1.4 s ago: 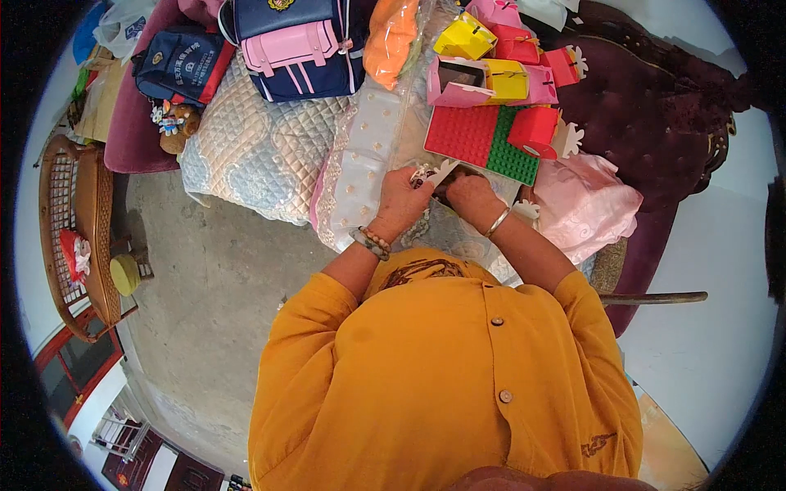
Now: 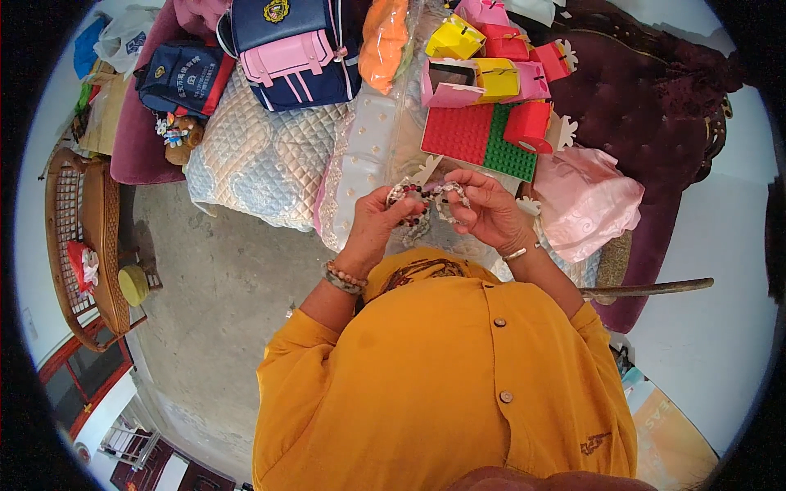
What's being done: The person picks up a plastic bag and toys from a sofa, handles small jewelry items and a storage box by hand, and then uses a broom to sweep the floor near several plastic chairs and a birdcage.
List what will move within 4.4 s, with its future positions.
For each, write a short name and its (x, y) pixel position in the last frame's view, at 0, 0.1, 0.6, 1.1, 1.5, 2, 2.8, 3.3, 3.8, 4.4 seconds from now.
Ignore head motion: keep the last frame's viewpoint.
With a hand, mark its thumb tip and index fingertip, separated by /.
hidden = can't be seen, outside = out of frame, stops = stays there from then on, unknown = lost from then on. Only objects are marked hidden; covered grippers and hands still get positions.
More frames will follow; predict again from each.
bunch of dark red and clear bead bracelets: (404, 196) (414, 199) (417, 194) (407, 191) (399, 192) (402, 194) (380, 201) (372, 197) (406, 174) (406, 173)
white bead bracelet: (447, 201) (447, 204) (441, 200) (443, 202) (446, 203) (442, 207) (447, 233) (450, 231) stops
light purple stick: (443, 184) (443, 184) (443, 184) (443, 184) (443, 184) (443, 184) (443, 184) (443, 184) (454, 178) (466, 171)
left hand: (411, 198)/(416, 195) (418, 202)/(424, 195) (427, 205)/(432, 192) (415, 199)/(416, 191) (404, 201)/(398, 192) (411, 207)/(403, 198) (382, 207)/(380, 198) (378, 203)/(377, 197) (419, 181)/(415, 173) (414, 183)/(412, 173)
right hand: (474, 188)/(451, 176) (470, 191)/(445, 177) (463, 199)/(436, 177) (478, 192)/(450, 171) (495, 194)/(465, 172) (482, 204)/(456, 186) (451, 236)/(442, 227) (455, 236)/(452, 231) (442, 194)/(438, 187) (466, 181)/(465, 172)

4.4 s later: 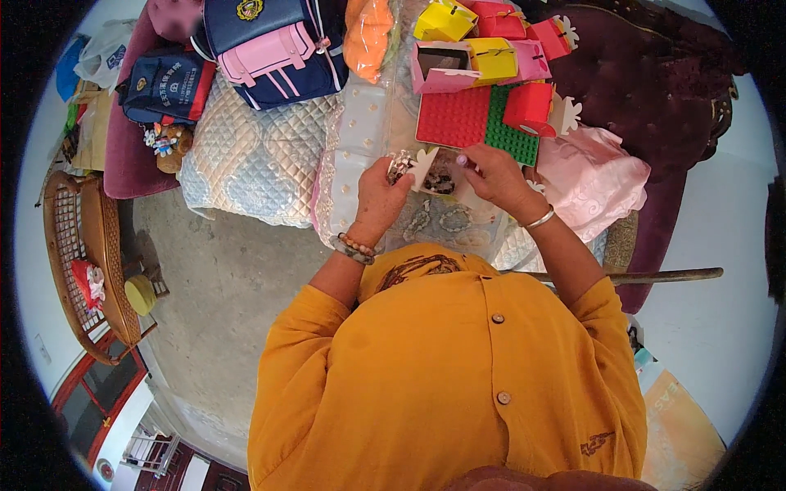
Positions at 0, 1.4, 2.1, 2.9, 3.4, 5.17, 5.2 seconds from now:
yellow gift box with white flower-shaped flaps: (442, 174) (438, 173) (443, 180) (433, 186) (443, 191) stops
bunch of dark red and clear bead bracelets: (400, 167) (397, 177) (398, 178) (384, 181) (398, 188) (368, 180) (368, 182)
clear pinkish bead bracelet: hidden hidden (430, 197) (460, 192) (450, 206) hidden hidden
light purple stick: (464, 161) (452, 140) stops
left hand: (409, 177)/(406, 166) (408, 188)/(407, 180) (407, 189)/(408, 177) (394, 188)/(395, 178) (408, 199)/(408, 187) (388, 191)/(381, 183) (388, 191)/(381, 185)
right hand: (465, 172)/(464, 161) (433, 178)/(426, 167) (444, 204)/(441, 196) (471, 179)/(445, 180) (461, 198)/(426, 190) (477, 194)/(459, 182) (472, 196)/(455, 185)

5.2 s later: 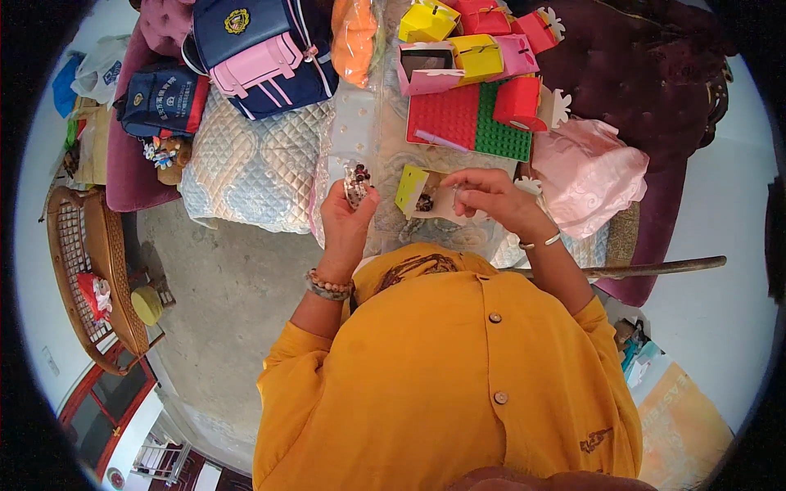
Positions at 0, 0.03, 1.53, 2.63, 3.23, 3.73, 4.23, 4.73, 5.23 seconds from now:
yellow gift box with white flower-shaped flaps: (429, 194) (429, 194) (419, 189) (421, 194) (413, 198) (422, 205) stops
bunch of dark red and clear bead bracelets: (357, 184) (359, 185) (373, 184) (374, 185) (370, 188) (384, 190) (322, 180) (287, 198) (284, 205)
black and multicolored bead bracelets: (425, 203) (425, 203) hidden (431, 195) (436, 201) (407, 204) (374, 190) (327, 198) (322, 200)
left hand: (378, 194)/(371, 186) (379, 194)/(371, 188) (386, 196)/(380, 183) (386, 195)/(382, 184) (382, 195)/(379, 187) (399, 208)/(393, 186) (326, 192)/(322, 175) (288, 218)/(292, 188) (287, 222)/(292, 196)
right hand: (466, 193)/(448, 182) (462, 195)/(445, 185) (429, 200)/(418, 190) (445, 203)/(440, 195) (456, 194)/(435, 189) (431, 200)/(408, 195) (424, 181)/(402, 171) (370, 183)/(343, 173) (369, 186)/(336, 170)

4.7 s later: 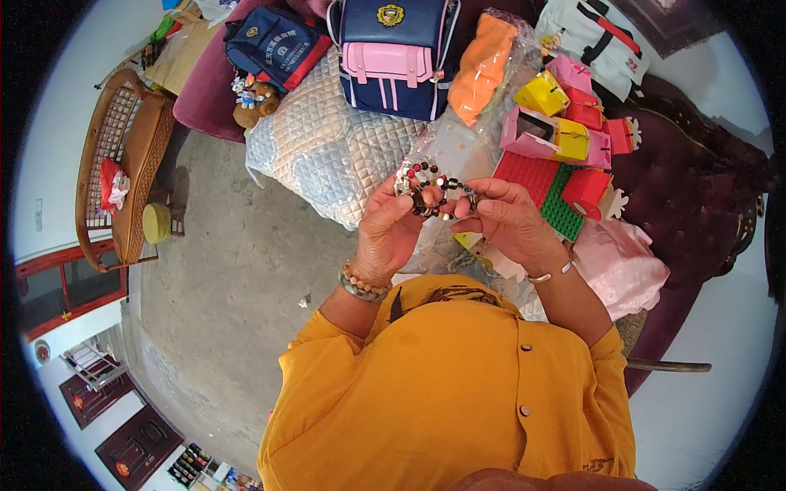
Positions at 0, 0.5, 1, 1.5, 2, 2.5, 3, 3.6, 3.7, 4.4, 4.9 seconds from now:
yellow gift box with white flower-shaped flaps: (481, 248) (481, 248) (481, 248) (481, 248) (500, 248) (485, 238) (483, 238) (487, 239) stops
bunch of dark red and clear bead bracelets: (415, 183) (406, 187) (413, 188) (453, 197) (500, 233) (464, 227) (460, 228) (485, 234) hidden hidden hidden
black and multicolored bead bracelets: (447, 199) (443, 199) (445, 200) (470, 210) (471, 226) (471, 236) (466, 236) hidden hidden hidden hidden
left hand: (410, 199)/(420, 177) (404, 202)/(415, 183) (411, 205)/(422, 183) (449, 215)/(453, 197) (502, 249)/(509, 245) (466, 230)/(470, 226) (462, 233)/(463, 226) (481, 253)/(486, 246) (480, 251)/(487, 244) (482, 230)/(477, 228) (480, 228)/(475, 220)
right hand: (485, 203)/(465, 186) (484, 204)/(462, 181) (488, 212)/(461, 184) (530, 226)/(527, 206) (512, 260)/(513, 247) (512, 258)/(511, 248) (508, 258)/(508, 247) stops

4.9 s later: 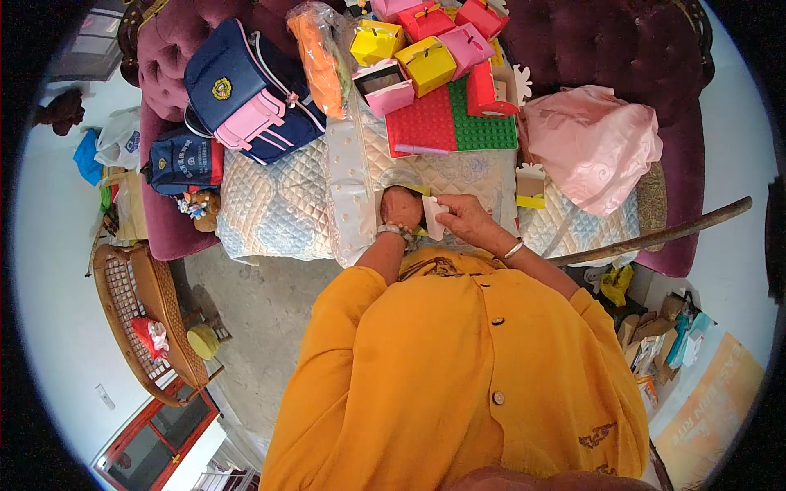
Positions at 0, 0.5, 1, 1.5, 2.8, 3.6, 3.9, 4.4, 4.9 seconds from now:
white bead bracelet: hidden hidden hidden hidden (454, 221) (444, 249) (387, 265) (344, 282) (335, 285)
pale translucent bead bracelet: hidden hidden hidden hidden (415, 243) (398, 275) (375, 274) (335, 291) (323, 294)
left hand: (421, 193)/(414, 189) (427, 203)/(422, 184) (412, 199)/(414, 201) (412, 209)/(418, 203) (391, 233)/(388, 226) (393, 270)/(398, 259) (360, 270)/(368, 241) (319, 292)/(320, 277) (303, 288)/(305, 274)
right hand: (441, 215)/(437, 206) (449, 210)/(447, 203) (448, 209)/(450, 198) (449, 212)/(446, 196) (469, 216)/(469, 206) (453, 246)/(445, 241) (393, 250)/(378, 250) (354, 251)/(328, 246) (344, 261)/(321, 253)

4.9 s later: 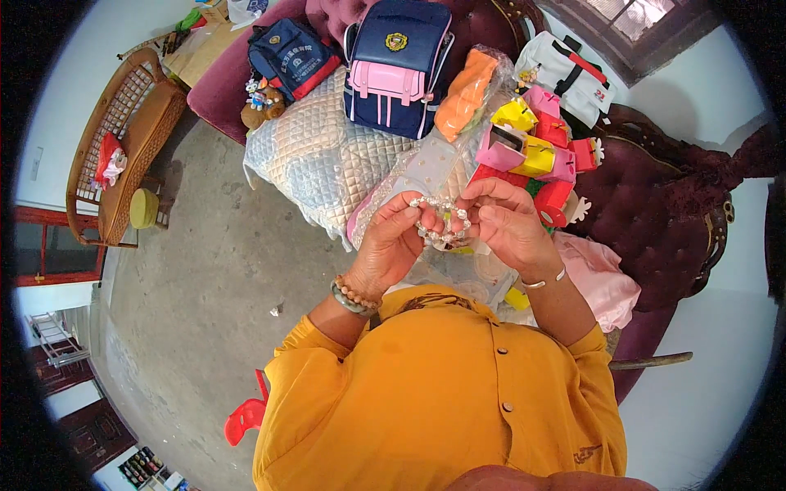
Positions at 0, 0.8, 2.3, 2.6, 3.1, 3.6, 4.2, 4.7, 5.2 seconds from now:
white bead bracelet: (451, 222) (464, 194) (528, 239) (508, 240) (493, 234) (493, 227) (500, 230) (503, 227) (524, 252)
left hand: (413, 208)/(424, 200) (401, 182)/(443, 172) (465, 225)/(466, 217) (493, 233)/(497, 219) (480, 218)/(489, 216) (473, 217)/(485, 207) (480, 243)/(488, 232) (488, 255)/(495, 250) (502, 285)/(507, 280)
right hand: (488, 208)/(466, 194) (496, 182)/(482, 166) (563, 227)/(545, 215) (548, 226)/(525, 216) (520, 226)/(506, 219) (516, 232)/(511, 225) (522, 230)/(517, 221) (508, 243)/(507, 210) (524, 225)/(524, 202)

